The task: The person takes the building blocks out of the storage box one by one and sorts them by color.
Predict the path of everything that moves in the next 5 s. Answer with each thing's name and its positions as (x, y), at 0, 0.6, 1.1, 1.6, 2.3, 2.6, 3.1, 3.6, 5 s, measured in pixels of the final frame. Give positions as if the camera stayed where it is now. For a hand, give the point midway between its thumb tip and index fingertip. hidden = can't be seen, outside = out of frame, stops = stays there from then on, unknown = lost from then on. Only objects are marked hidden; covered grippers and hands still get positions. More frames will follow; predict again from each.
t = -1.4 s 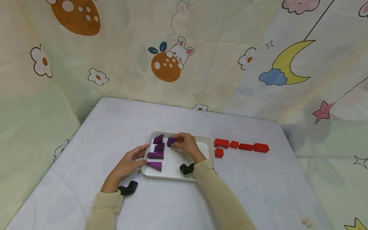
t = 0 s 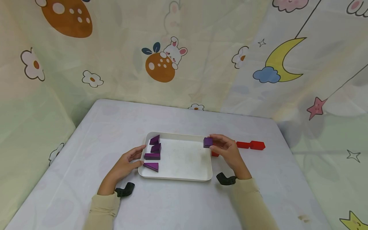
purple cube block: (208, 142) (227, 146) (227, 151) (226, 152) (217, 163) stops
right hand: (211, 142) (231, 146) (230, 150) (230, 152) (221, 164) (221, 163) (214, 153) (187, 154) (159, 167)

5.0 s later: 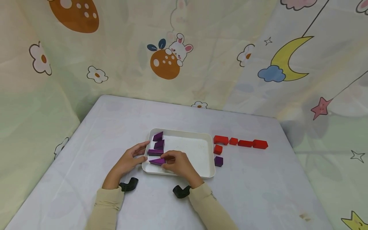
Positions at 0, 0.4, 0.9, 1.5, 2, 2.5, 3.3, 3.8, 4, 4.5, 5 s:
long purple wedge block: (158, 162) (172, 157) (201, 153) (229, 156) (234, 162) stops
right hand: (162, 163) (177, 159) (206, 155) (234, 156) (239, 162) (239, 160) (204, 147) (181, 149) (175, 150) (163, 153) (164, 154)

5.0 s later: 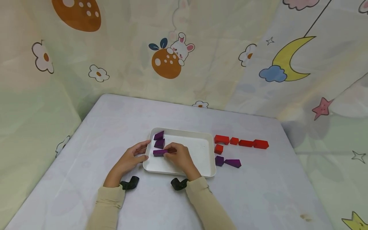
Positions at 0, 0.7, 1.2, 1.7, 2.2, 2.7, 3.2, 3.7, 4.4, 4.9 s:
purple rectangular bar block: (161, 153) (190, 152) (220, 153) (243, 156) (251, 161) stops
right hand: (165, 153) (195, 153) (225, 153) (249, 155) (257, 162) (256, 159) (232, 141) (199, 137) (169, 140) (163, 144)

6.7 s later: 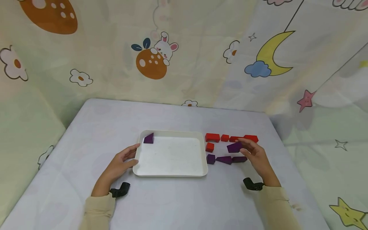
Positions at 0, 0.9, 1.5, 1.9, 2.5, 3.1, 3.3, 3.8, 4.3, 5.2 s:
purple trapezoid block: (235, 148) (254, 158) stops
purple trapezoid block: (149, 139) (149, 139) (149, 139) (149, 139) (149, 139) (148, 139) (149, 139) (160, 139) (183, 133) (238, 140)
right hand: (241, 145) (259, 155) (253, 137) (218, 126) (169, 131) (151, 138) (152, 139) (161, 137) (188, 130) (245, 136)

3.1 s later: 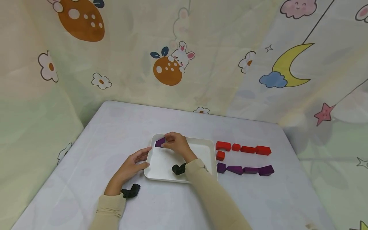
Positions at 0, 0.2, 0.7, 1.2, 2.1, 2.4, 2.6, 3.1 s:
purple trapezoid block: (160, 142) (161, 142) (171, 143) (195, 138) (251, 149) (266, 154) (274, 157) (281, 168)
right hand: (164, 142) (164, 142) (173, 141) (200, 135) (257, 146) (273, 151) (281, 154) (289, 165)

